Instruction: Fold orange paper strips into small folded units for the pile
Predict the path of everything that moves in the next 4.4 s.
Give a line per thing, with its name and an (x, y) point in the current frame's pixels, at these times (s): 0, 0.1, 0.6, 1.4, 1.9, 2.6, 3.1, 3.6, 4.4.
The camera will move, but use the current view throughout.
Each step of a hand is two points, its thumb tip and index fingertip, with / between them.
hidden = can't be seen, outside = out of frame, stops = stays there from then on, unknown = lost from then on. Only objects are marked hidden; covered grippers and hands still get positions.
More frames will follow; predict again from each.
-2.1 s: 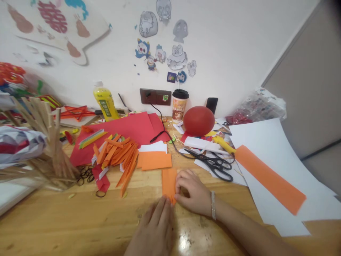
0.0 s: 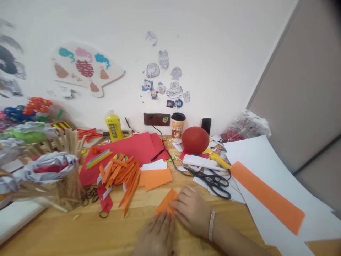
small creased orange paper piece: (167, 203) (167, 202) (169, 199) (171, 202) (170, 203) (170, 202) (171, 200) (172, 201) (176, 200)
left hand: (176, 245)/(173, 221) (174, 236)/(170, 216) (169, 213)/(170, 214) (168, 213)/(170, 216) (167, 210)/(167, 215) (170, 208)/(166, 210) (170, 208)/(166, 210) (170, 208)/(165, 208) (165, 205)/(169, 205)
right hand: (175, 209)/(171, 207) (178, 206)/(172, 205) (184, 205)/(172, 209) (175, 213)/(178, 212) (173, 212)/(178, 210) (173, 211)/(177, 208) (173, 218)/(176, 206) (172, 218)/(174, 199) (187, 208)/(183, 198)

